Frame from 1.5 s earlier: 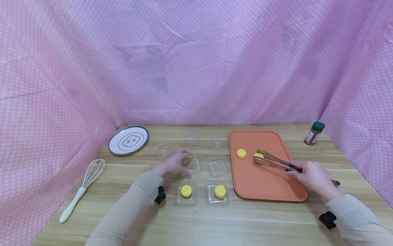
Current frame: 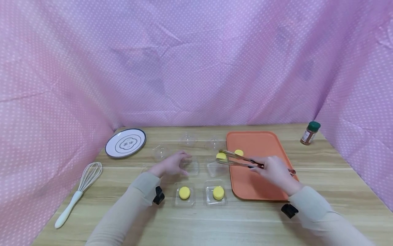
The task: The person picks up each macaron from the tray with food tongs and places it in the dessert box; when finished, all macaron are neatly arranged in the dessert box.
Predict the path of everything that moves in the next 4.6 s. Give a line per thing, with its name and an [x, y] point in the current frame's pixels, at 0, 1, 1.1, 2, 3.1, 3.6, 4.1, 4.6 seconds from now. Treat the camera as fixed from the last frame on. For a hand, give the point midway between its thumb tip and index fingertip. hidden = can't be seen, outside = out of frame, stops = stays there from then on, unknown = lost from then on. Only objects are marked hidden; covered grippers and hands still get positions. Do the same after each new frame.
copper metal food tongs: [253, 163] [228, 165] [226, 165] [219, 163] [218, 163] [219, 162] [228, 162] [241, 163]
yellow macaron: [221, 157] [200, 164] [198, 164] [192, 162] [193, 168] stops
right hand: [248, 166] [225, 168] [224, 168] [214, 165] [214, 165] [214, 164] [223, 165] [237, 167]

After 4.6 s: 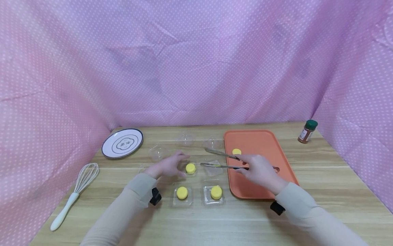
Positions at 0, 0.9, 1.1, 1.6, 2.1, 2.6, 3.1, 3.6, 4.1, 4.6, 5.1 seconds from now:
copper metal food tongs: [238, 163] [267, 161] [269, 161] [267, 160] stops
left hand: [186, 167] [191, 164] [197, 162] [206, 160] [209, 159] [210, 162] [210, 166] stops
right hand: [234, 167] [262, 163] stops

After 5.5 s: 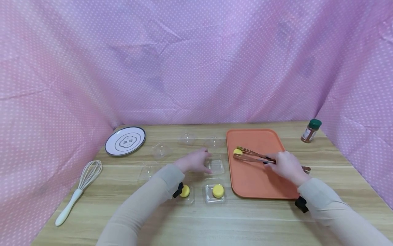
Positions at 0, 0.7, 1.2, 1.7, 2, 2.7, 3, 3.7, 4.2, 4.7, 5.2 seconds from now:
copper metal food tongs: [269, 160] [270, 160] [267, 161] [263, 162] [259, 161] [250, 163] [249, 163] [249, 164] [249, 164] [250, 163] [253, 163]
yellow macaron: [238, 152] [238, 152] [234, 153] [228, 154] [225, 155] [218, 158] [217, 159] [217, 161] stops
right hand: [265, 162] [265, 162] [263, 162] [258, 163] [255, 163] [247, 165] [246, 166] [246, 166] [246, 167] [247, 166] [249, 165]

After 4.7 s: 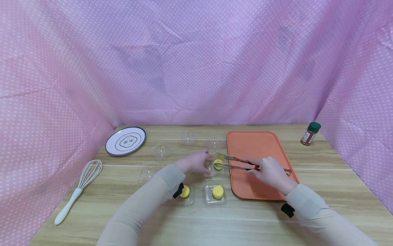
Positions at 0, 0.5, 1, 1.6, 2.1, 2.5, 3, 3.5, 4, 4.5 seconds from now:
copper metal food tongs: [250, 165] [253, 164] [259, 163] [278, 158] [296, 161] [304, 164] [309, 167] [311, 168] stops
right hand: [247, 168] [249, 166] [256, 164] [275, 159] [296, 158] [305, 161] [311, 163] [311, 165] [312, 166] [311, 161]

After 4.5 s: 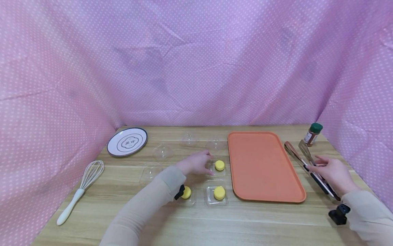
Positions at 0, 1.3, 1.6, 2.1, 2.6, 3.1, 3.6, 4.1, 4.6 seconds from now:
left hand: [213, 168] [189, 165] [178, 168] [164, 170] [160, 176] [158, 179] [155, 178] [152, 180] [150, 172]
right hand: [313, 162] [258, 174] [253, 175] [245, 178] [237, 179] [233, 182] [230, 183] stops

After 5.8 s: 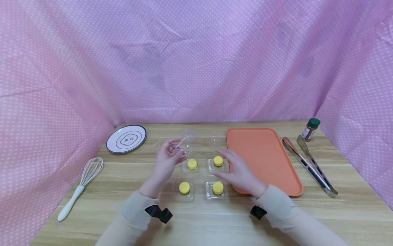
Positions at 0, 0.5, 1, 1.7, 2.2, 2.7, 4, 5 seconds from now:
clear plastic dome lid: [182, 145] [201, 144] [211, 148] [214, 160] [216, 172] [218, 179] [218, 186] [216, 188]
left hand: [180, 146] [195, 146] [204, 148] [209, 159] [211, 172] [211, 179] [212, 187] [209, 191]
right hand: [213, 163] [210, 158] [212, 156] [217, 163] [220, 175] [220, 181] [221, 190] [217, 191]

